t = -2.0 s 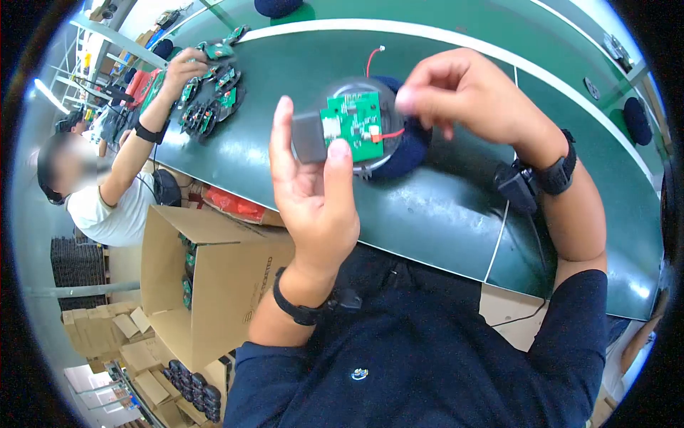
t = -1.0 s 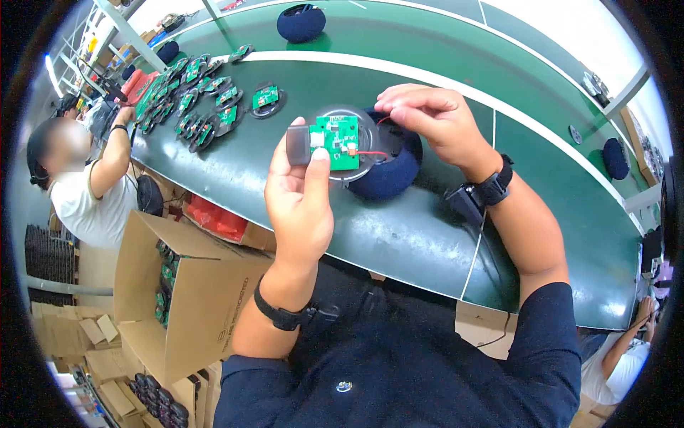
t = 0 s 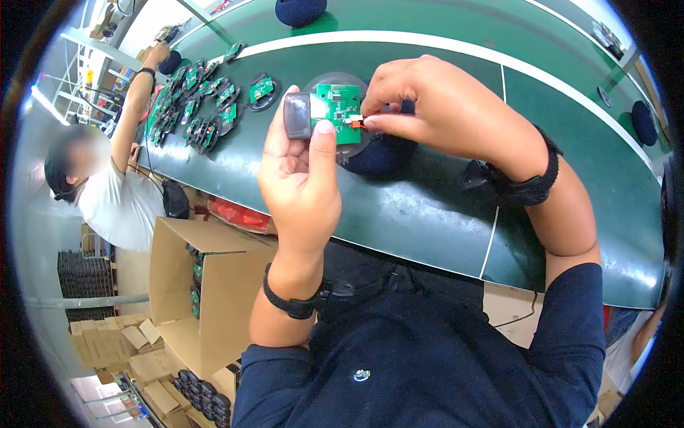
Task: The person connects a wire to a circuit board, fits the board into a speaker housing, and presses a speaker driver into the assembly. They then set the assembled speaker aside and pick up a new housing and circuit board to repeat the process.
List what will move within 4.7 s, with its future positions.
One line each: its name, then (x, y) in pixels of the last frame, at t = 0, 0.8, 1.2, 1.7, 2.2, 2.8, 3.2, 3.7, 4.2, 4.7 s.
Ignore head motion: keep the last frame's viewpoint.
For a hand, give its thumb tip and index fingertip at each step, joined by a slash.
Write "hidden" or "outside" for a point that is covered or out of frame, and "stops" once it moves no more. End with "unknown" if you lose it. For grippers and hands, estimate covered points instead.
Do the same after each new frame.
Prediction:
round plate with green circuit board: (336, 114) (339, 117) (341, 119) (340, 118) (339, 116) (335, 118) (328, 120) (324, 98) (330, 102) (335, 101)
left hand: (326, 124)/(302, 89) (322, 129)/(299, 95) (328, 132)/(302, 97) (322, 132)/(301, 97) (325, 128)/(306, 95) (319, 124)/(304, 90) (314, 127)/(308, 92) (310, 111)/(299, 85) (318, 113)/(293, 84) (325, 112)/(296, 84)
right hand: (377, 124)/(378, 113) (365, 123)/(373, 127) (373, 129)/(381, 129) (366, 128)/(378, 127) (367, 122)/(379, 120) (427, 97)/(423, 114) (414, 121)/(416, 137) (365, 98)/(361, 96) (366, 107)/(380, 107) (361, 100)/(379, 104)

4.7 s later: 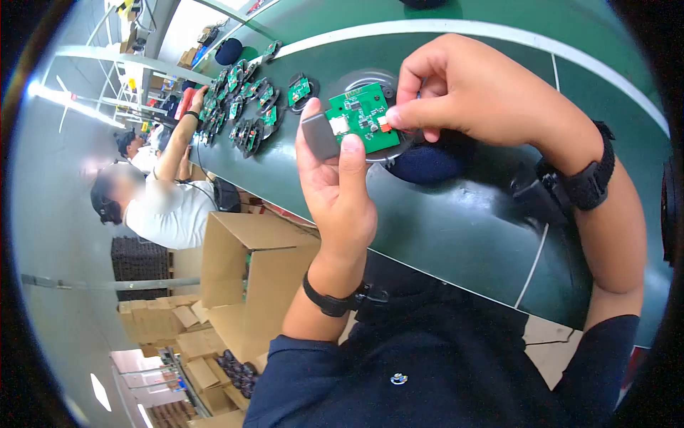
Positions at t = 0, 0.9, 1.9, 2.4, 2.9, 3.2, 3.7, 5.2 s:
navy fabric speaker housing: (425, 152) (425, 152) (425, 152) (425, 152) (425, 152) (425, 152) (422, 163) outside
round plate with green circuit board: (362, 120) (368, 91) (419, 122) (424, 119) (417, 123) (417, 126) (402, 129) outside
round dark rubber pad: hidden hidden (413, 136) (410, 134) (402, 139) (396, 142) (240, 136) outside
navy fabric speaker housing: (424, 3) (424, 3) (424, 3) (424, 3) (424, 3) (424, 3) (424, 3) outside
left hand: (347, 137)/(317, 102) (357, 113)/(344, 79) (390, 97)/(378, 88) (401, 112)/(388, 100) (401, 114)/(385, 102) (394, 117)/(381, 98) (276, 119)/(269, 125) (399, 13)/(376, 6)
right hand: (390, 121)/(414, 123) (398, 49)/(400, 80) (428, 167)/(419, 93) (426, 164)/(415, 84) (429, 166)/(416, 92) (424, 173)/(418, 94) (430, 169)/(418, 97) (545, 11)/outside

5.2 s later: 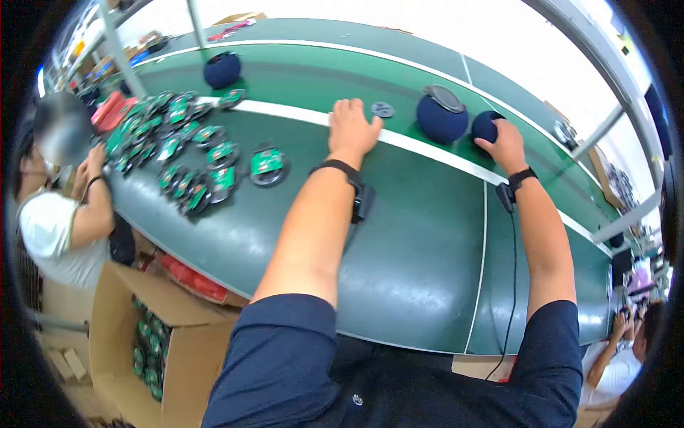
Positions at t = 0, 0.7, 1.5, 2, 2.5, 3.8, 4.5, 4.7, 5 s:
navy fabric speaker housing: (488, 129) (436, 257) (406, 297) (402, 305) (411, 312) (419, 295) stops
round plate with green circuit board: (267, 166) (272, 160) (321, 199) (324, 202) (321, 200) (363, 279) (390, 280) stops
left hand: (376, 119)/(358, 106) (284, 162)/(259, 139) (335, 200)/(303, 169) (323, 193)/(306, 173) (318, 186)/(301, 174) (357, 287)/(333, 250) (401, 304)/(371, 281) (402, 302)/(368, 277) (394, 301)/(362, 280)
right hand: (479, 143)/(494, 123) (469, 272)/(464, 255) (418, 297)/(433, 274) (411, 303)/(419, 293) (418, 309)/(417, 291) (426, 284)/(416, 284) (426, 290)/(423, 285) (455, 311)/(444, 299) (459, 319)/(447, 306)

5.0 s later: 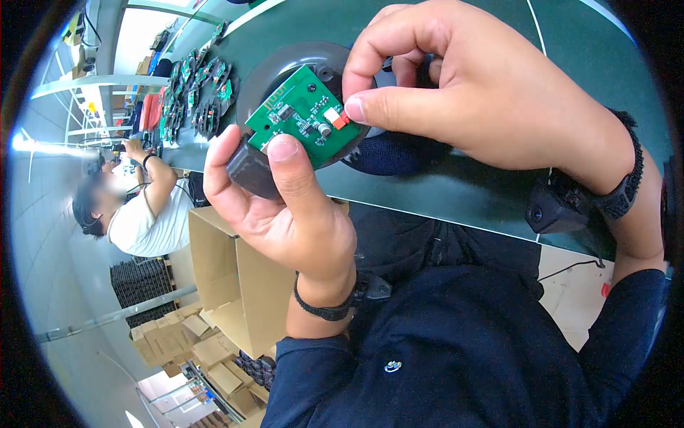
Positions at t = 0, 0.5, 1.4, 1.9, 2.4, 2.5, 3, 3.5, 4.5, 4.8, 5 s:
round plate with green circuit board: (303, 116) (296, 114) (300, 112) (309, 104) (313, 99) (320, 105) (423, 178) (399, 193) (307, 112) (312, 111) (312, 107)
round dark rubber pad: hidden hidden hidden hidden hidden hidden (424, 169) (390, 183) hidden hidden hidden
left hand: (270, 142)/(226, 129) (282, 141)/(226, 130) (282, 132)/(234, 111) (290, 119)/(242, 94) (289, 118)/(243, 96) (295, 132)/(237, 118) (430, 216)/(392, 239) (404, 225)/(345, 243) (284, 122)/(250, 109) stops
right hand: (383, 159)/(392, 133) (354, 110)/(364, 100) (362, 119)/(362, 105) (370, 107)/(381, 102) (369, 26)/(358, 24) (376, 64)/(355, 44) (387, 83)/(377, 45) (385, 81)/(371, 64) (370, 81)/(369, 71) (368, 91)/(384, 81) (365, 88)/(380, 76)

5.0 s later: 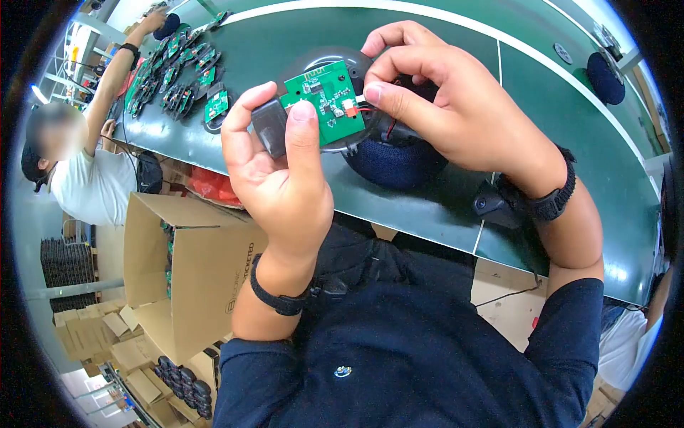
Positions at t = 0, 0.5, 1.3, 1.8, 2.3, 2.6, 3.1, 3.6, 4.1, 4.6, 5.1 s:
navy fabric speaker housing: (397, 143) (397, 143) (397, 143) (397, 143) (397, 143) (397, 143) (397, 143) (393, 136) (383, 122) (539, 21) (562, 34)
round plate with green circuit board: (324, 103) (328, 100) (341, 100) (340, 98) (373, 88) (382, 94) (398, 114) (401, 98) (385, 115) (548, 11) (563, 16)
round dark rubber pad: hidden hidden hidden hidden (373, 80) (375, 96) (387, 113) outside outside outside outside
left hand: (298, 110)/(263, 86) (302, 106)/(271, 79) (318, 104)/(292, 72) (313, 94)/(293, 72) (343, 113)/(367, 59) (358, 131)/(378, 82) (395, 89)/(377, 75) outside outside outside outside
right hand: (373, 100)/(382, 95) (372, 99)/(378, 94) (378, 107)/(379, 107) (384, 82)/(378, 85) (414, 35)/(387, 32) (415, 134)/(403, 56) (408, 155)/(415, 81) (410, 146)/(437, 73) (378, 174)/(384, 52) (516, 12)/outside outside

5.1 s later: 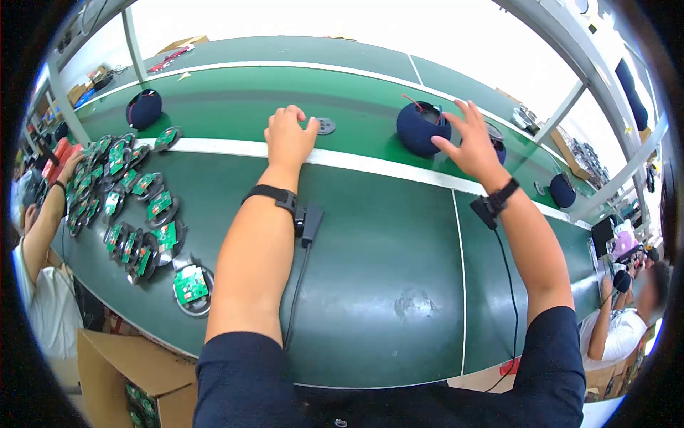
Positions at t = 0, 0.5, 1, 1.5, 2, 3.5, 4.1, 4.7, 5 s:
navy fabric speaker housing: (423, 128) (392, 220) (388, 307) (389, 300) stops
round plate with green circuit board: (193, 287) (193, 287) (199, 283) (243, 309) (350, 326) (385, 315) (380, 312) (397, 315) (414, 334)
left hand: (312, 120)/(299, 119) (326, 201)/(304, 161) (217, 292)/(185, 279) (245, 301)/(219, 282) (338, 342)/(290, 321) (376, 333)/(346, 315) (376, 326)/(338, 304) (394, 327)/(357, 304) (398, 354)/(378, 355)
right hand: (437, 140)/(446, 114) (423, 249)/(424, 223) (417, 339)/(405, 329) (406, 323)/(392, 312) (410, 321)/(403, 310) (419, 318)/(417, 305) (422, 326)/(417, 312) (425, 327)/(419, 314) (436, 261)/(422, 250)

